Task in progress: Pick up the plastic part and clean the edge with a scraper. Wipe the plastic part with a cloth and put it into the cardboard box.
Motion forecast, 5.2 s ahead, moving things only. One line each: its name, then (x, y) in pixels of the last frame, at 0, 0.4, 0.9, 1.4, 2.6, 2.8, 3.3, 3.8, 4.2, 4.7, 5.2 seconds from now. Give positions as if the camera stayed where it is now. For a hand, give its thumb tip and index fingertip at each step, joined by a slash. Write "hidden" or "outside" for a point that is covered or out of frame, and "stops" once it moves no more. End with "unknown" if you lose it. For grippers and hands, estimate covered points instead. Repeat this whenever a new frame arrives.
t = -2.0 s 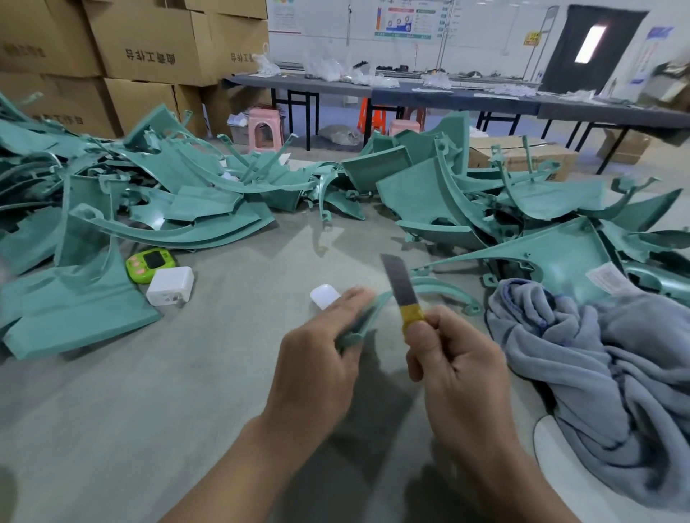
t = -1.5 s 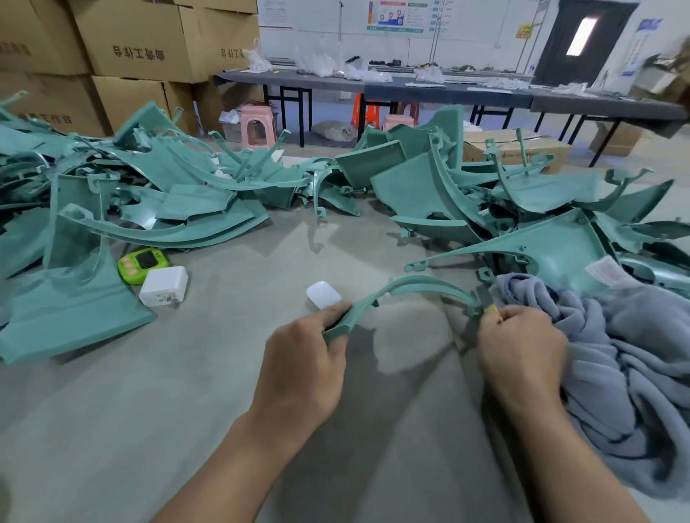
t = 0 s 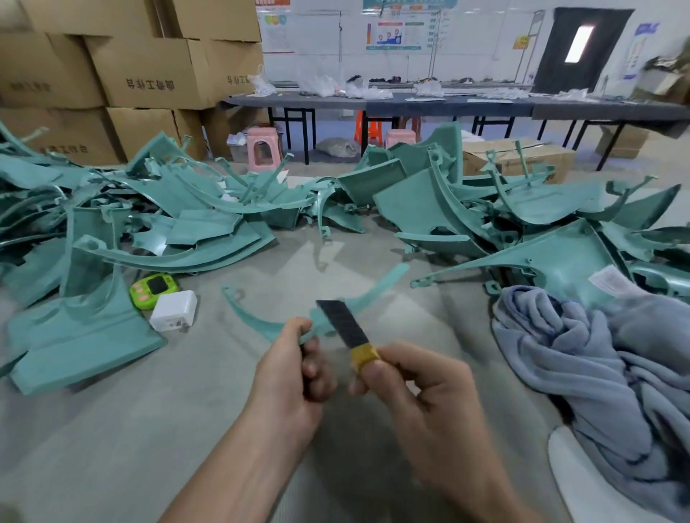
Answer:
green plastic part with curved arm: (315, 324) (326, 331) (325, 327) (343, 328) (347, 316) (358, 322) (346, 390) (357, 327) (366, 320) (324, 312) (334, 321)
yellow-handled scraper knife: (357, 343) (431, 304) (450, 301) (431, 354) stops
grey-blue cloth: (604, 383) (604, 383) (604, 383) (604, 383) (681, 369) (597, 348) (519, 380) (539, 341) (564, 332) (522, 350) (552, 377)
left hand: (311, 318)/(306, 344) (328, 324)/(318, 356) (323, 325)/(305, 355) (320, 327)/(330, 338) (331, 346)/(340, 323) (339, 349)/(346, 328) (348, 357)/(360, 335) (352, 378)/(368, 349) (359, 373)/(367, 293) (333, 313)/(354, 310) (307, 310)/(340, 308)
right hand: (364, 364)/(355, 385) (432, 317)/(422, 336) (449, 317)/(435, 345) (454, 312)/(448, 320) (540, 348)/(524, 326) (568, 294)/(535, 294) (356, 357)/(351, 309) (398, 250)/(410, 241) (486, 210)/(484, 213) (348, 318)/(356, 324) (382, 360)/(384, 359)

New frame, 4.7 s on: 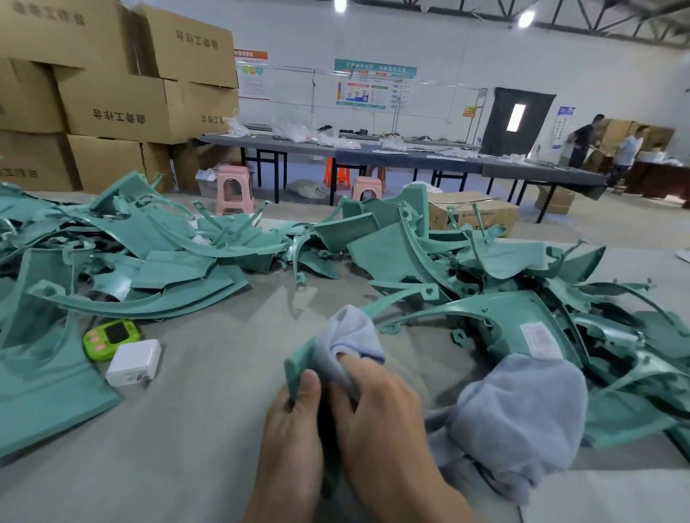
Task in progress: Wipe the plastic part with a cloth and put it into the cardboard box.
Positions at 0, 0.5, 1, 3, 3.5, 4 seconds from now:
green plastic part with curved arm: (304, 367) (313, 375) (320, 338) hidden hidden (337, 402)
grey-blue cloth: (501, 415) (519, 431) (507, 437) hidden (512, 439) (521, 438)
left hand: (313, 368)/(333, 363) (286, 364)/(319, 361) (272, 353)/(308, 369) unknown
right hand: (329, 373)/(336, 379) (360, 415)/(363, 414) (312, 435)/(314, 441) unknown

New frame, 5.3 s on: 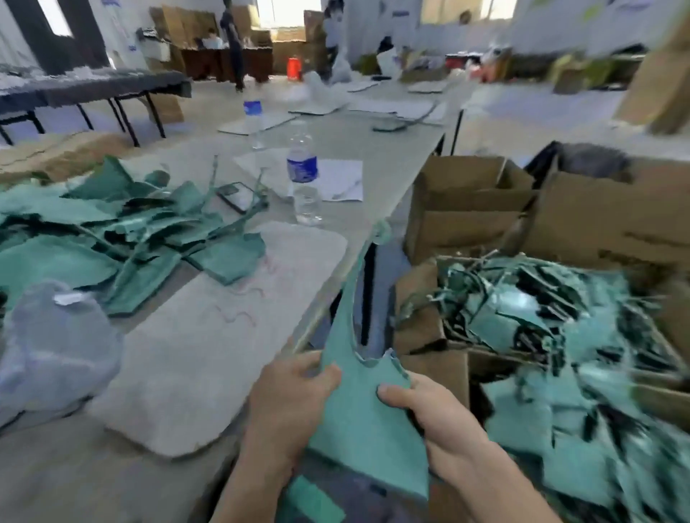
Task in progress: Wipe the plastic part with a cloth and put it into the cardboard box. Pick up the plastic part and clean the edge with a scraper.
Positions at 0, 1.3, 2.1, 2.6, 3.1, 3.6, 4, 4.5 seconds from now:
green plastic part with curved arm: (49, 267) (49, 267) (49, 267) (72, 273) outside outside outside outside
grey-blue cloth: (56, 350) (56, 350) (56, 350) (56, 350) (56, 350) (56, 350) (56, 350) (24, 352)
left hand: (343, 369)/(350, 364) (410, 353)/(411, 392) outside outside outside outside outside outside
right hand: (368, 402)/(354, 385) (394, 366)/(385, 374) outside outside outside outside outside (15, 332)/outside

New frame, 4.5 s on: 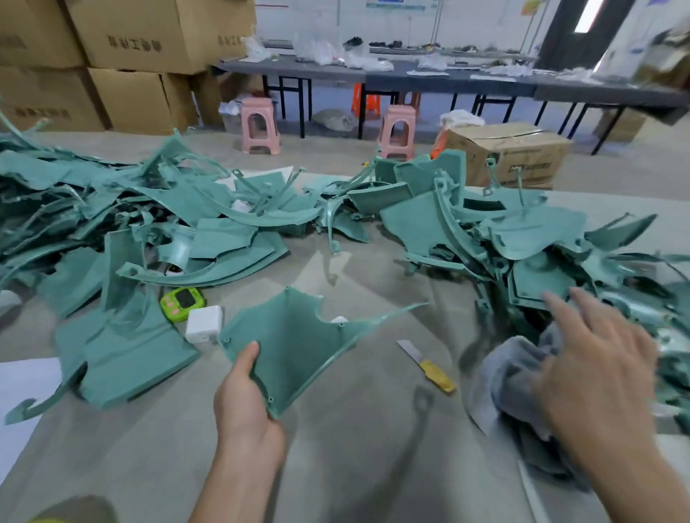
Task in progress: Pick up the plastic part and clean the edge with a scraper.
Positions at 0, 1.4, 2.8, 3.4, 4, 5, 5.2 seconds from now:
green plastic part with curved arm: (289, 345) (320, 329) (330, 364) (340, 359) (336, 356) (339, 389) (330, 378)
yellow-handled scraper knife: (428, 368) (431, 386) (346, 361) (375, 337) (364, 336) (425, 317) (418, 342)
grey-blue cloth: (528, 394) (560, 397) stops
left hand: (263, 343)/(273, 337) (300, 367)/(303, 370) (318, 377)/(329, 367) (319, 382)/(324, 367) (317, 383)/(319, 379) (322, 400)/(329, 387) (314, 387)/(321, 376)
right hand: (544, 380)/(544, 314) (443, 383)/(442, 387) (361, 378)/(381, 394) (389, 357)/(408, 370) (375, 359)/(383, 369) (446, 333)/(442, 347) (437, 345)/(435, 359)

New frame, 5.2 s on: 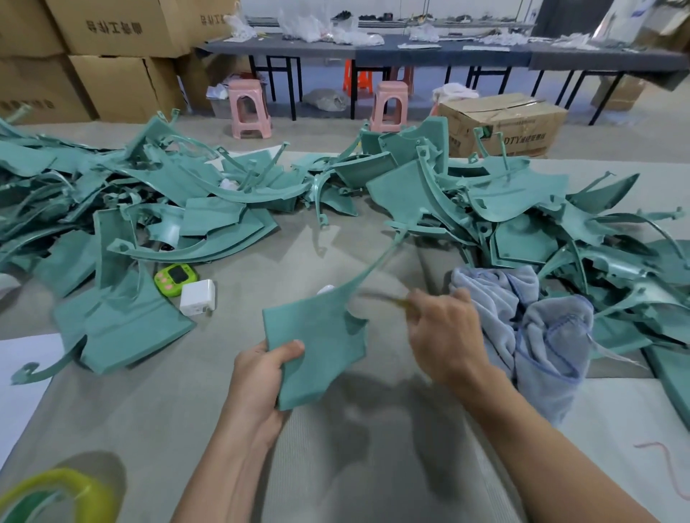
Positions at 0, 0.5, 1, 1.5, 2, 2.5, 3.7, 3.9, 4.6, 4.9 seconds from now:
green plastic part with curved arm: (316, 340) (305, 347) (304, 354) (304, 351) (313, 340) (318, 329) (335, 316) (324, 323) (325, 316) (330, 309)
yellow-handled scraper knife: (399, 302) (364, 349) (377, 343) (383, 348) (384, 336) (354, 372) (389, 294) (344, 310) (363, 274) (368, 241)
left hand: (302, 348)/(308, 338) (287, 352)/(295, 342) (284, 362)/(300, 347) (288, 358)/(298, 349) (297, 351)/(304, 341) (303, 335)/(308, 333) (315, 335)/(318, 336) (307, 331)/(314, 336) (297, 334)/(300, 332) (316, 332)/(289, 282)
right hand: (419, 305)/(416, 318) (384, 342)/(386, 353) (393, 339)/(386, 343) (403, 346)/(397, 341) (402, 348)/(396, 350) (369, 386)/(369, 388) (399, 297)/(409, 325) (363, 325)/(374, 340) (367, 298)/(359, 306) (366, 262)/(359, 273)

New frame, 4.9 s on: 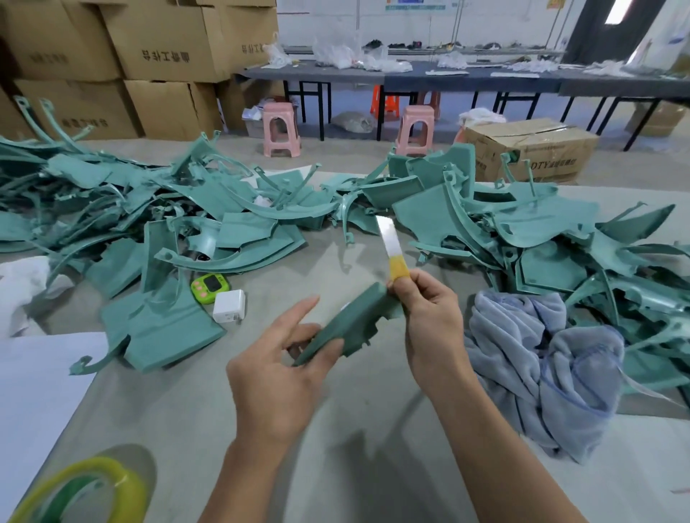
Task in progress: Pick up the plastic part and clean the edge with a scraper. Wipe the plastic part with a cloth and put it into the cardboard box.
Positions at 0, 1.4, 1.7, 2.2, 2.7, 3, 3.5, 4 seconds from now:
green plastic part with curved arm: (356, 321) (310, 291) (280, 305) (324, 327) (347, 342) (363, 343) (343, 307) (328, 330)
yellow-handled scraper knife: (396, 259) (448, 277) (452, 322) stops
grey-blue cloth: (544, 361) (544, 361) (567, 356) (512, 310) (493, 402) (515, 393) (383, 381) (383, 408)
left hand: (342, 342)/(321, 293) (295, 317)/(290, 321) (269, 319)/(265, 303) (312, 336)/(319, 311) (322, 316)/(363, 312) (338, 318)/(354, 313) (341, 311)/(362, 312) (309, 309)/(353, 321)
right hand: (392, 279)/(385, 289) (462, 284)/(470, 309) (479, 333)/(499, 304) (472, 305)/(477, 301) (374, 319)/(376, 291) (418, 302)/(415, 290) (362, 317)/(356, 307) (368, 332)/(366, 333)

